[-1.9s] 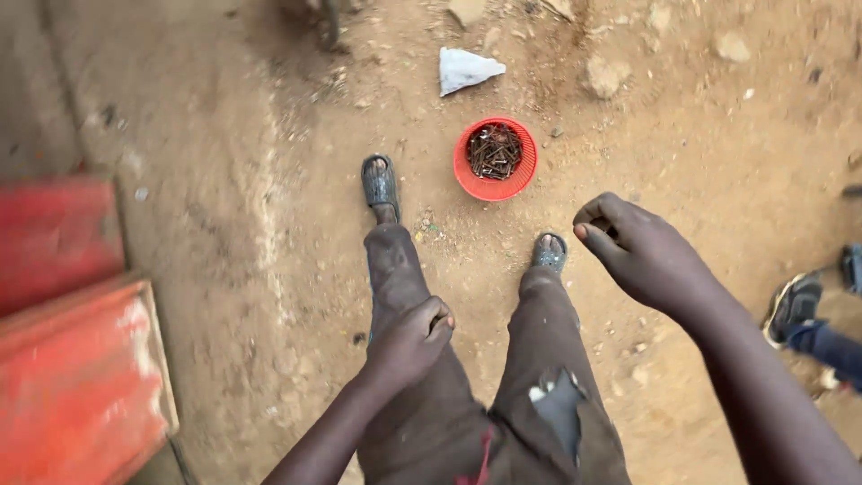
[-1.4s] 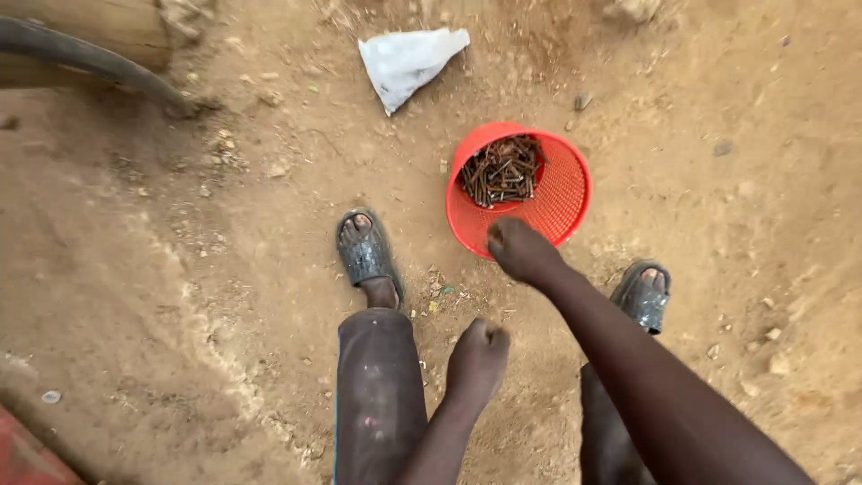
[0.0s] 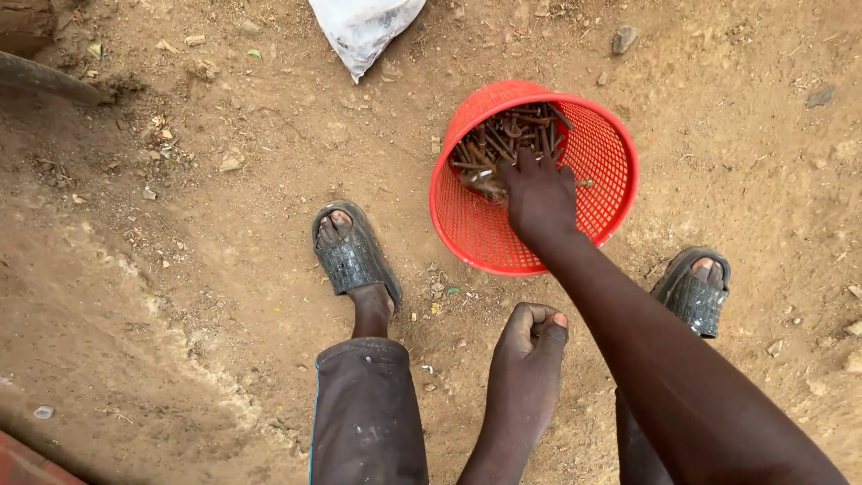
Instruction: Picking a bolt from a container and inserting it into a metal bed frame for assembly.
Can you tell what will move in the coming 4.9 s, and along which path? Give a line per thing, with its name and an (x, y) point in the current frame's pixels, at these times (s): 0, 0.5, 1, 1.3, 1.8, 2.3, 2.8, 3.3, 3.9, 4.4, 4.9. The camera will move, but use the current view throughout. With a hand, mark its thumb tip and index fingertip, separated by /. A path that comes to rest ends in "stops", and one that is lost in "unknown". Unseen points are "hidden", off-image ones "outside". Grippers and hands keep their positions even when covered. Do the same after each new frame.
dark grey bolt: hidden hidden hidden hidden hidden hidden (520, 188) (518, 261) (510, 316) (511, 323) (512, 330)
rusty orange bolt: hidden hidden hidden hidden hidden (490, 202) (509, 213) (505, 294) hidden hidden (554, 317)
left hand: (558, 317)/(563, 331) (561, 319)/(564, 332) (558, 320)/(561, 335) (548, 326)/(552, 337) (548, 330)/(550, 342) (540, 329)/(545, 341) (520, 321)/(525, 335) (502, 311)/(499, 289) (500, 309)/(493, 312) (507, 310)/(499, 335) (496, 301)/(494, 347)
right hand: (515, 183)/(502, 167) (505, 218)/(489, 181) (534, 118)/(533, 121) (540, 136)/(536, 130) (544, 143)/(545, 148) (505, 192)/(511, 182) (516, 217)/(525, 208) (523, 285)/(522, 285) (505, 345)/(513, 319) (517, 329)/(527, 361) (521, 328)/(538, 340)

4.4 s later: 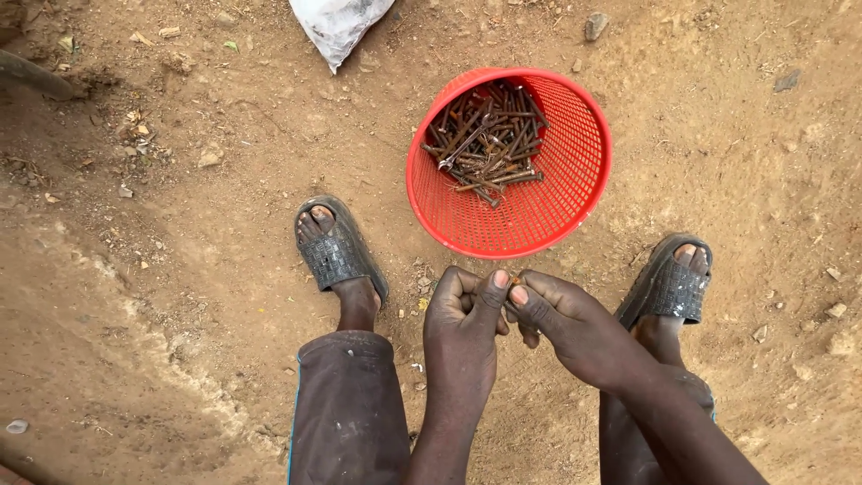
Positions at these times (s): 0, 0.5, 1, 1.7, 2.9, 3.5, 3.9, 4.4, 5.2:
dark grey bolt: (506, 291) (507, 298) (518, 272) (519, 285) hidden hidden (546, 324) (544, 314) (541, 296)
rusty orange bolt: hidden (550, 283) (552, 266) (573, 256) (533, 304) (568, 296) (551, 339) (573, 288) (560, 286)
left hand: (502, 274)/(495, 302) (490, 269)/(490, 315) (507, 274)/(513, 247) (476, 266)/(489, 286) (515, 280)/(509, 313) (553, 300)/(530, 328) (540, 282)/(514, 336) (550, 281)/(557, 317) (526, 259)/(520, 320)
right hand: (513, 293)/(523, 327) (516, 297)/(534, 307) (521, 274)/(544, 297) (559, 270)/(520, 276) (529, 311)/(541, 313) (551, 306)/(578, 343) (564, 333)/(585, 347) (555, 302)/(591, 328) (548, 300)/(576, 326)

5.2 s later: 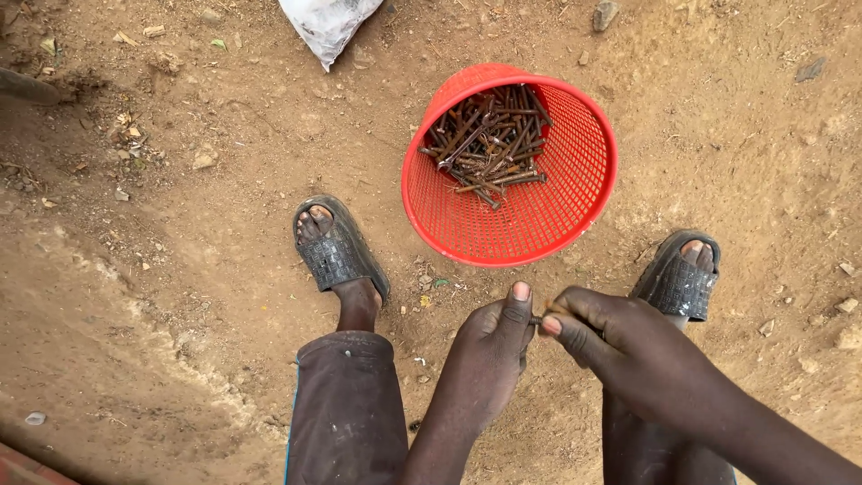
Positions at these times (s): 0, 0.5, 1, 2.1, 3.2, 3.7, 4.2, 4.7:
dark grey bolt: (536, 321) (570, 320) (558, 287) hidden hidden hidden hidden hidden
rusty orange bolt: (556, 309) (588, 299) (572, 284) hidden hidden hidden hidden hidden
left hand: (521, 285)/(514, 346) (513, 278)/(512, 340) (496, 276)/(521, 330) (488, 285)/(513, 291) (486, 275)/(513, 284) (480, 276)/(504, 284) (479, 281)/(507, 290) (476, 283)/(502, 293)
right hand: (543, 324)/(572, 350) (543, 329)/(564, 329) (546, 299)/(541, 292) (473, 151)/(512, 147) (506, 142)/(517, 148) (493, 152)/(509, 163) (490, 167)/(503, 147) (550, 144)/(536, 150)

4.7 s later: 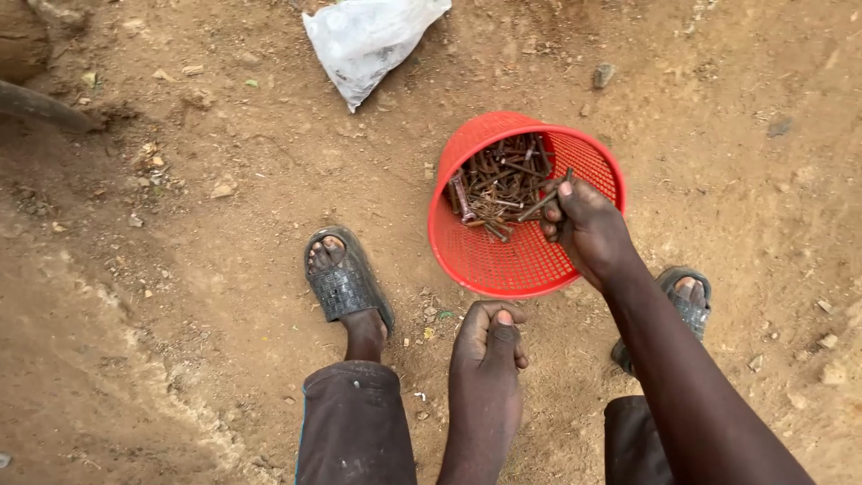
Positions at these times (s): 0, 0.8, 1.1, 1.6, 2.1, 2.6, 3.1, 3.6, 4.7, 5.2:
dark grey bolt: hidden (590, 286) (559, 316) hidden hidden hidden hidden hidden hidden (591, 205)
small silver wrench: (462, 198) (462, 198) (462, 198) (486, 207) (500, 213) (522, 169) stops
bolt with silver hex head: (541, 203) (545, 292) (523, 329) (530, 356) (540, 359) hidden hidden hidden hidden hidden
left hand: (503, 314)/(527, 323) (495, 338)/(516, 326) (504, 309)/(512, 335) (511, 303)/(504, 340) (523, 307)/(521, 335) (533, 297)/(531, 331) (547, 298)/(541, 329) (533, 294)/(536, 324) (514, 290)/(528, 317) (512, 300)/(521, 331)
right hand: (563, 187)/(551, 192) (583, 303)/(572, 295) (539, 328)/(527, 329) (460, 200)/(464, 165) (533, 207)/(533, 216) (511, 193)/(516, 197) (469, 166)/(475, 159) (509, 179)/(511, 178) (521, 187)/(516, 180) (588, 189)/(573, 196)

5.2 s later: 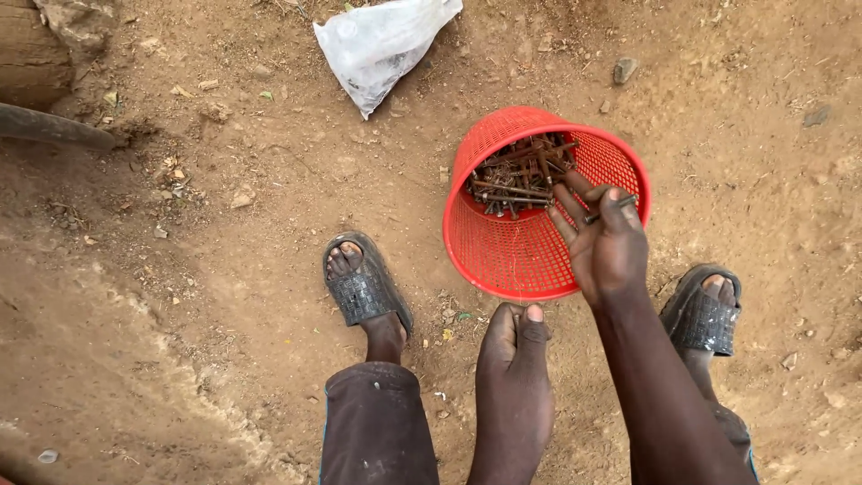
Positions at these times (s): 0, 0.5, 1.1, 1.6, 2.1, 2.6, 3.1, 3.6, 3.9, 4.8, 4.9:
dark grey bolt: (613, 207) hidden hidden hidden hidden (597, 345) (575, 383) (588, 393) (608, 375) (596, 372) (593, 375)
left hand: (532, 309)/(542, 340) (537, 306)/(551, 337) (539, 305)/(554, 333) (538, 309)/(551, 336) (526, 305)/(545, 330) (537, 322)/(547, 311) (551, 329)/(547, 351) (575, 334)/(555, 361) (580, 342)/(570, 347) (591, 334)/(575, 345) (588, 331)/(563, 358)
right hand: (610, 191)/(593, 199) (538, 209)/(532, 195) (552, 193)/(542, 188) (551, 224)/(546, 215) (515, 192)/(510, 194) (561, 351)/(563, 377) (557, 377)/(561, 378) (573, 384)/(581, 388) (578, 377)/(570, 388) (572, 375)/(586, 380) (573, 372)/(573, 366)

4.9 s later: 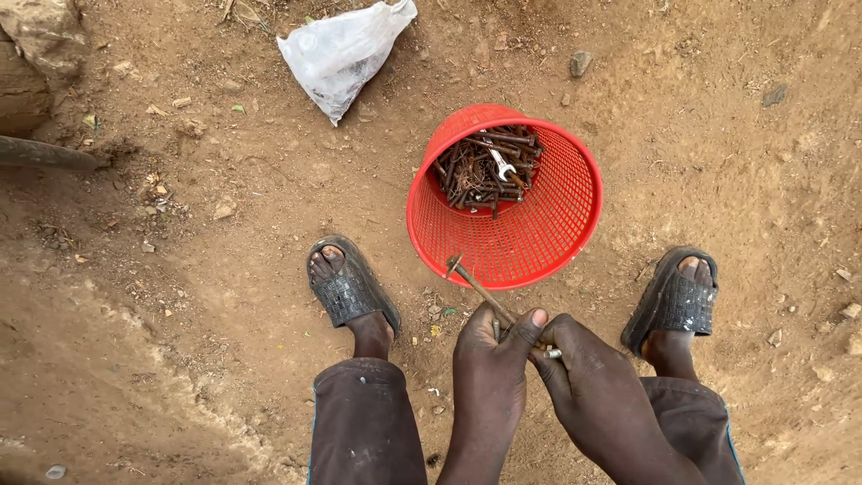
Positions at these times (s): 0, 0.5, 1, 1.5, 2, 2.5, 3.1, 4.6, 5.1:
dark grey bolt: (552, 354) (569, 358) (531, 285) (528, 292) (525, 300) (522, 309) hidden (516, 186) (584, 206)
long bolt with washer: (486, 295) (478, 288) (464, 195) hidden hidden hidden hidden hidden hidden
thin rusty bolt: hidden hidden hidden hidden (450, 201) (489, 304) hidden hidden hidden
rusty bolt with tangled fibres: hidden hidden hidden hidden hidden hidden hidden (479, 197) (537, 204)
left hand: (541, 312)/(518, 339) (528, 304)/(503, 335) (468, 286)/(491, 297) (446, 280)/(469, 289) (417, 287)/(442, 300) (476, 305)/(488, 299) (493, 296)/(507, 300) (458, 284)/(463, 314) (471, 292)/(487, 306)
right hand: (533, 353)/(534, 347) (547, 358)/(554, 354) (535, 294)/(514, 305) (451, 197)/(465, 207) (444, 218)/(462, 232) (493, 326)/(488, 340) (469, 196)/(450, 173) (490, 206)/(494, 216) (555, 215)/(543, 234)

